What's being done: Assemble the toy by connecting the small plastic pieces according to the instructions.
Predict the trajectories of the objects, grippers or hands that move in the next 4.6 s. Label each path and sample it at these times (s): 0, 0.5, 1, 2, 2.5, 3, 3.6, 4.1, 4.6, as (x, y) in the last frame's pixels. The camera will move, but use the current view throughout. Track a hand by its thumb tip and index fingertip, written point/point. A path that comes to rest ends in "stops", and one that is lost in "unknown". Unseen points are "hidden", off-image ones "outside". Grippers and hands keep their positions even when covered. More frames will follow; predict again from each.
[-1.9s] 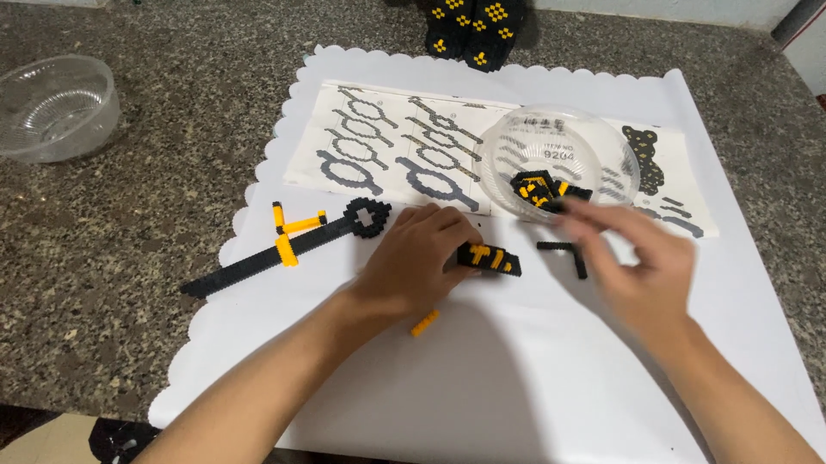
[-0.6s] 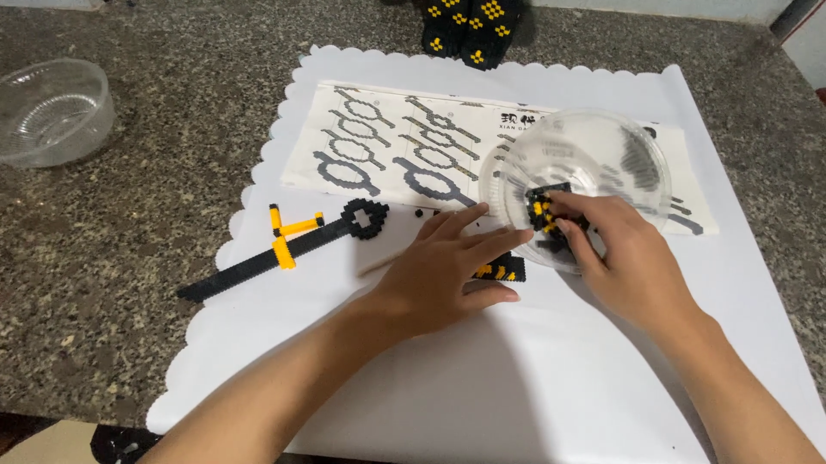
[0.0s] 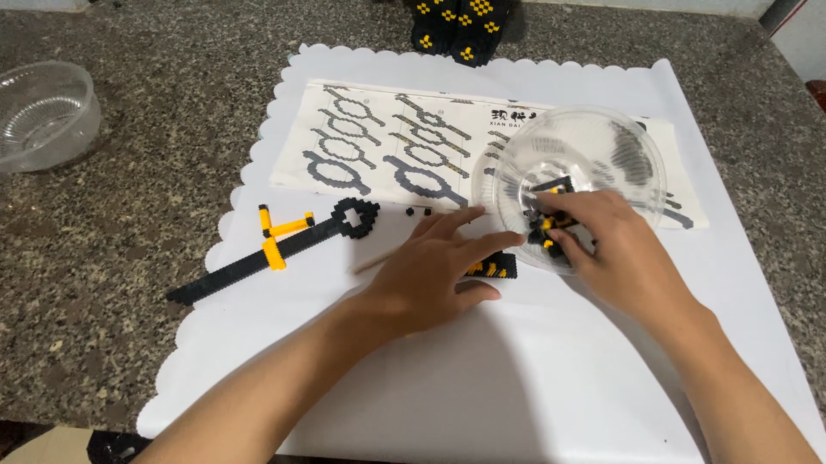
black and yellow brick assembly: (489, 266) (489, 266) (489, 266) (489, 266) (489, 266) (489, 266) (498, 269) (477, 253) (477, 277)
clear plastic bowl of bricks: (580, 189) (579, 189) (581, 187) (558, 173) stops
tiny yellow brick: hidden hidden (544, 226) (523, 258) (523, 261) (523, 265) hidden hidden (476, 255)
left hand: (493, 295)/(519, 239) (495, 295)/(519, 240) (493, 295)/(515, 240) (512, 257)/(518, 249) (518, 266)/(523, 254) (524, 269)/(530, 252) (495, 275)/(502, 273) (459, 246)/(468, 254) (462, 250)/(467, 258)
right hand: (561, 236)/(541, 200) (569, 234)/(547, 201) (562, 234)/(542, 211) (541, 261)/(546, 222) (533, 265)/(548, 241) (538, 263)/(543, 236) (551, 234)/(535, 229) (503, 284)/(481, 237) (490, 296)/(485, 225)

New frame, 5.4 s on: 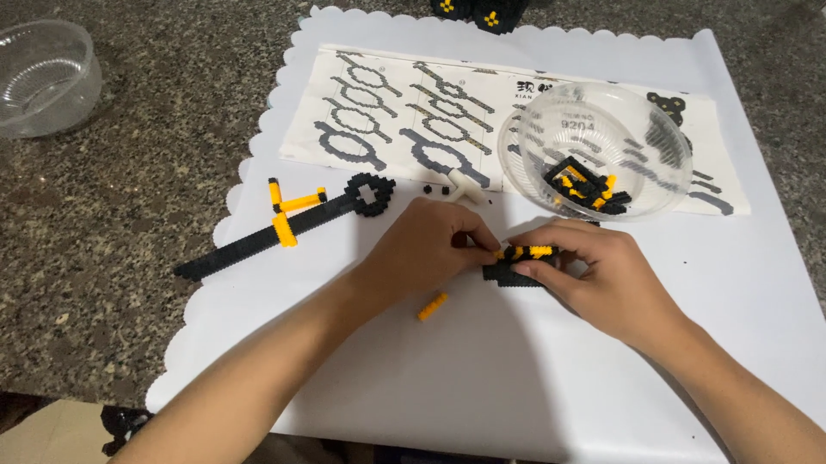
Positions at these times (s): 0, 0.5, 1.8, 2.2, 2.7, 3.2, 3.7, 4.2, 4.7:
right hand: (520, 267)/(513, 255) (520, 270)/(515, 253) (523, 270)/(517, 255) (522, 271)/(515, 250) (544, 270)/(524, 242) (535, 262)/(518, 256) stops

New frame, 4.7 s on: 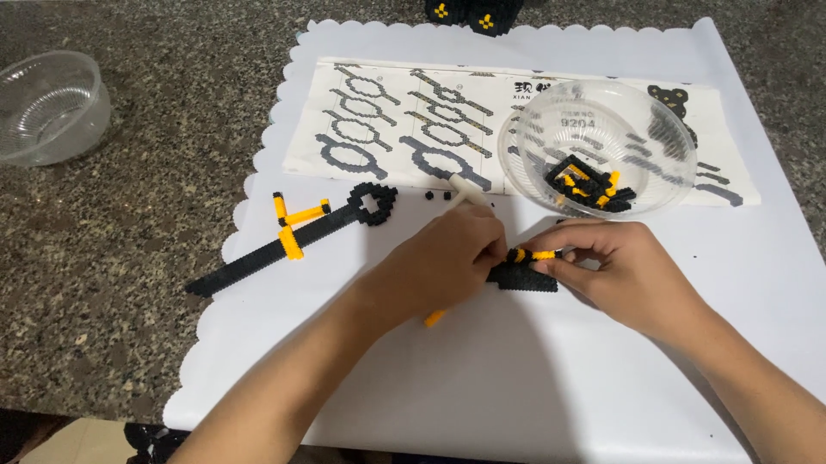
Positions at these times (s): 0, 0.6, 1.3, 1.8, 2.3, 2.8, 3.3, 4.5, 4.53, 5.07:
left hand: (482, 254)/(492, 268) (479, 254)/(491, 272) (469, 258)/(490, 274) (494, 256)/(500, 261) (495, 256)/(502, 252) (490, 249)/(502, 256) (489, 262)/(506, 248) (492, 258)/(490, 261) (485, 248)/(486, 249) (429, 202)/(442, 192)

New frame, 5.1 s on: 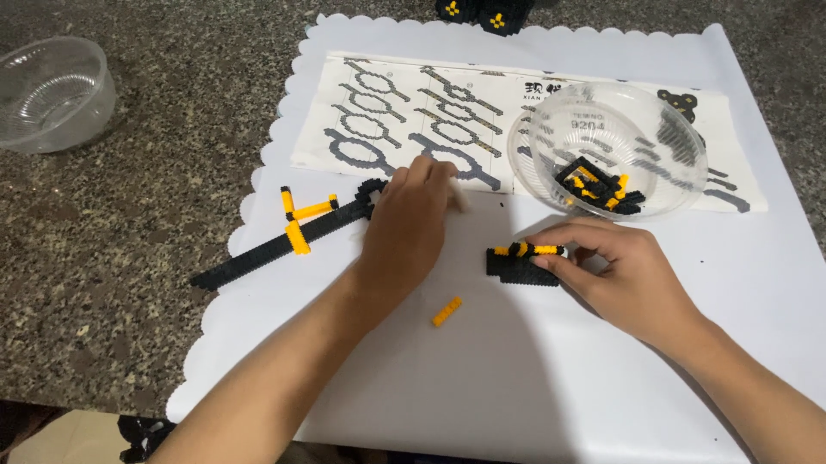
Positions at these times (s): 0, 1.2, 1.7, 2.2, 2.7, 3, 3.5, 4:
small white toy hammer: (453, 198) (501, 223) (495, 234) (495, 221) (498, 222) (504, 237) (438, 232) (382, 228)
tiny yellow brick: (501, 251) (498, 251) (497, 251) (497, 251) (496, 251) (497, 252) (499, 253) (498, 268)
left hand: (436, 197)/(449, 188) (502, 230)/(502, 225) (489, 242)/(488, 248) (503, 219)/(492, 238) (505, 216)/(473, 254) (495, 248)/(500, 230) (465, 225)/(475, 208) (492, 259)/(508, 242)

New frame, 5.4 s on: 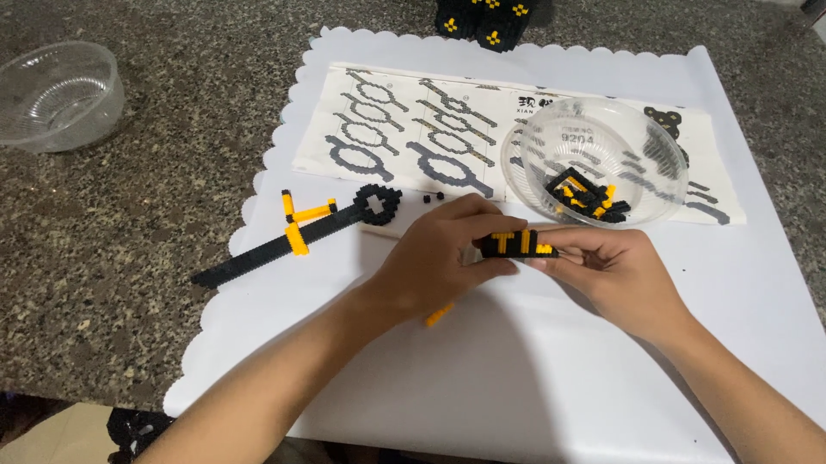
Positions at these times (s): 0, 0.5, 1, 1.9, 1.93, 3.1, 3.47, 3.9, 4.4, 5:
black and yellow brick assembly: (516, 245) (514, 246) (514, 245) (512, 247) (513, 249) (520, 261) (520, 261) (520, 261) (520, 261) (508, 260)
clear plastic bowl of bricks: (598, 162) (598, 162) (598, 162) (598, 162) (598, 162) (616, 170) (614, 168) (616, 167) (598, 163) (598, 163)
tiny yellow brick: (545, 249) (541, 250) (541, 250) (535, 254) (536, 255) (533, 269) stops
tiny yellow brick: hidden hidden hidden hidden hidden hidden hidden hidden (602, 193) (543, 266)
left hand: (513, 265)/(519, 227) (505, 258)/(517, 230) (505, 258)/(517, 229) (494, 257)/(513, 233) (495, 258)/(513, 234) (530, 279)/(549, 233) (529, 281)/(548, 234) (516, 275)/(549, 234) (506, 282)/(547, 225) (498, 264)/(507, 258)
right hand: (536, 266)/(524, 237) (532, 264)/(515, 241) (533, 263)/(516, 241) (559, 281)/(548, 226) (573, 267)/(561, 224) (591, 223)/(574, 196) (579, 225)/(562, 214) (574, 220)/(559, 217) (613, 196)/(605, 192) (556, 274)/(540, 265)

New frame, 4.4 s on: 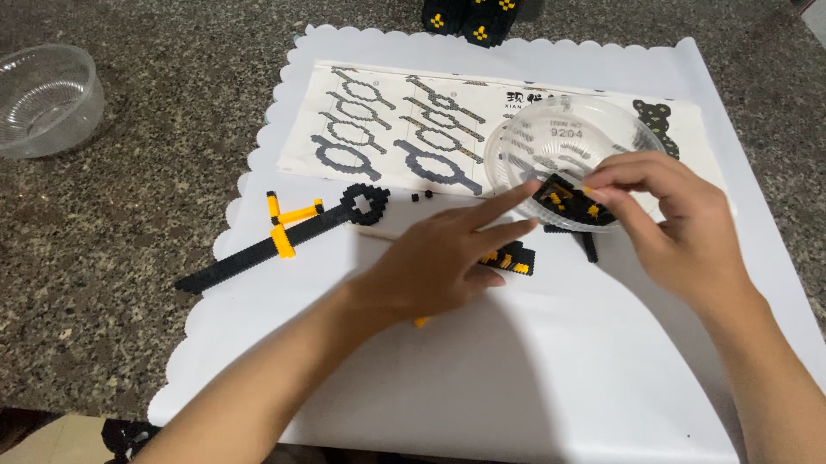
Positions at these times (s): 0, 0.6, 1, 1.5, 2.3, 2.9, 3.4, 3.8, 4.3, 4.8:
tiny yellow brick: (587, 189) (531, 264) (523, 261) (517, 261) (517, 263) (517, 263) (518, 260) (517, 261) (517, 259) (510, 261)
left hand: (495, 281)/(534, 223) (487, 262)/(495, 256) (481, 265)/(488, 257) (497, 258)/(502, 256) (494, 264)/(499, 257) (495, 261)/(500, 258) stops
right hand: (598, 192)/(591, 188) (544, 271)/(529, 263) (527, 266)/(523, 258) (529, 260)/(521, 253) (529, 264)/(520, 258) (527, 270)/(523, 256) (527, 266)/(522, 257) (531, 265)/(528, 258) (563, 280)/(545, 272) (534, 273)/(533, 264)

